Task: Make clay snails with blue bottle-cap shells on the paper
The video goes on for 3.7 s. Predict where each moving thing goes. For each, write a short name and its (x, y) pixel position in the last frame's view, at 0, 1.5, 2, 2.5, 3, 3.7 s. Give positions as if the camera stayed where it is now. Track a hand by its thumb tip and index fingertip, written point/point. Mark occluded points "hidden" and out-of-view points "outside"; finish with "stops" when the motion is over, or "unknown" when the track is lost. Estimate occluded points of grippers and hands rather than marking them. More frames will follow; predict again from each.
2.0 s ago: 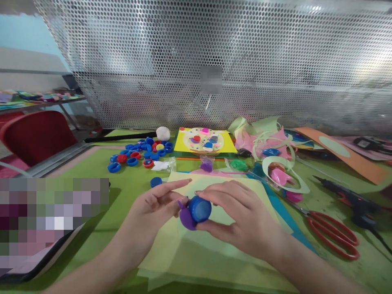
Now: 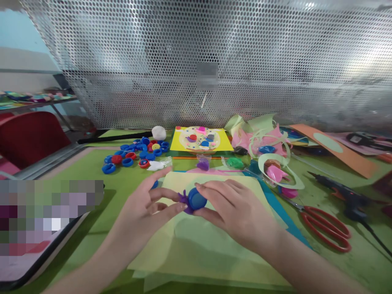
left hand: (188, 196)/(170, 169) (176, 183)/(166, 168) (189, 197)/(198, 184) (187, 199)/(187, 195) (190, 206)/(186, 204) (190, 203)/(187, 204)
right hand: (196, 208)/(197, 190) (195, 206)/(198, 189) (199, 197)/(186, 201) (199, 184)/(198, 199) (193, 196)/(195, 202) (191, 197)/(193, 195)

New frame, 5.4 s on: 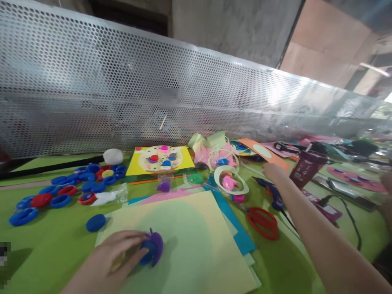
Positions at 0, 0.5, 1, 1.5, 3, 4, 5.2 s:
purple clay snail with blue bottle-cap shell: (151, 249) (146, 248) (147, 246) (147, 244) (153, 252) (129, 244) (128, 242)
dark blue hot glue gun: (271, 190) (271, 190) (273, 188) (289, 175) (183, 199) (174, 231) (171, 238)
left hand: (149, 246)/(150, 244) (138, 239)/(140, 229) (138, 242)/(140, 227) (138, 245)/(138, 224) (145, 255)/(147, 236) (136, 240)/(134, 238) (135, 239)/(136, 237)

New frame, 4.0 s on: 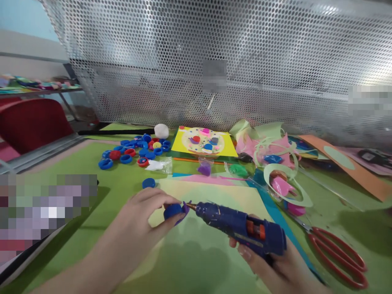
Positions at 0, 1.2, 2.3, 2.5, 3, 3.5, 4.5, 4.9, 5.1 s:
purple clay snail with blue bottle-cap shell: (176, 212) (176, 211) (176, 208) (176, 207) (178, 209) (180, 214) (182, 219) stops
dark blue hot glue gun: (242, 228) (242, 236) (235, 264) (234, 263) (235, 265) (250, 245) (246, 236) (248, 234) (250, 234)
left hand: (183, 211)/(180, 208) (182, 210)/(181, 208) (176, 200)/(165, 215) (177, 199)/(166, 214) (177, 201)/(167, 214) (179, 206)/(171, 218) (180, 214)/(176, 219) stops
right hand: (235, 240)/(230, 238) (243, 246)/(239, 248) (244, 274)/(228, 260) (241, 268)/(229, 264) (240, 269)/(234, 268) (246, 253)/(249, 261) (244, 249)/(238, 241) (244, 244)/(240, 243) (245, 247)/(241, 249)

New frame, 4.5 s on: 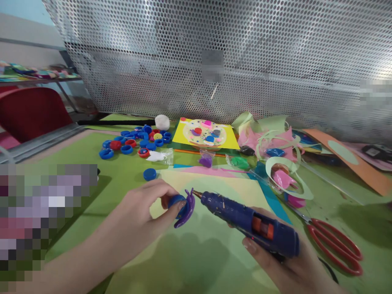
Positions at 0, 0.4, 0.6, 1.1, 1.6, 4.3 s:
purple clay snail with blue bottle-cap shell: (183, 207) (183, 209) (183, 209) (181, 207) (183, 210) (186, 199)
dark blue hot glue gun: (249, 223) (252, 221) (254, 221) (254, 225) (254, 223) (365, 169)
left hand: (181, 202)/(177, 208) (181, 203)/(178, 209) (180, 204)/(177, 210) (181, 201)/(175, 208) (181, 204)/(177, 210) (188, 198)/(182, 189)
right hand: (245, 236)/(238, 229) (244, 232)/(240, 231) (245, 235)/(241, 236) (247, 237)/(249, 244) (248, 237)/(247, 244) (326, 163)/(323, 166)

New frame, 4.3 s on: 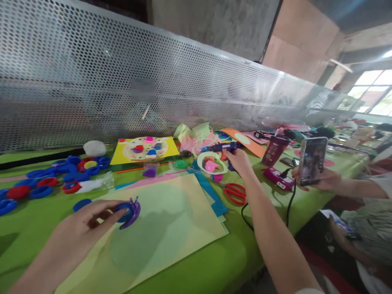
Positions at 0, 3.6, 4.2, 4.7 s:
purple clay snail with blue bottle-cap shell: (127, 212) (144, 197) (162, 186) (163, 189)
dark blue hot glue gun: (225, 149) (248, 170) stops
left hand: (125, 209)/(123, 207) (127, 209)/(130, 204) (133, 232)/(132, 207) (131, 236)/(131, 209)
right hand: (223, 151)/(225, 153) (150, 204)/(140, 189) (166, 192)/(160, 179) (167, 193)/(161, 182)

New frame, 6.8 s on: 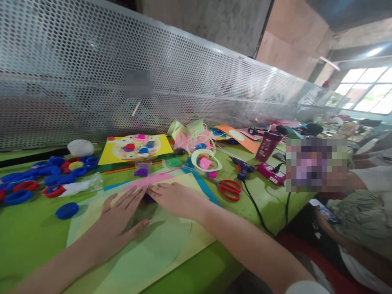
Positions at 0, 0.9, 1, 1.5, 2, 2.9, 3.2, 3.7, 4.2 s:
left hand: (145, 216)/(145, 190) (140, 212)/(144, 192) (141, 213)/(145, 191) (143, 216)/(147, 188) (141, 211)/(141, 183) (137, 214)/(133, 182) (129, 208)/(132, 181) (134, 211)/(139, 185) (130, 206)/(131, 182)
right hand: (160, 198)/(147, 192) (161, 198)/(148, 191) (161, 198)/(148, 191) (162, 198)/(148, 190) (168, 197)/(147, 187) (152, 210)/(147, 184) (152, 207)/(147, 187) (153, 208)/(145, 188) (151, 212)/(143, 197)

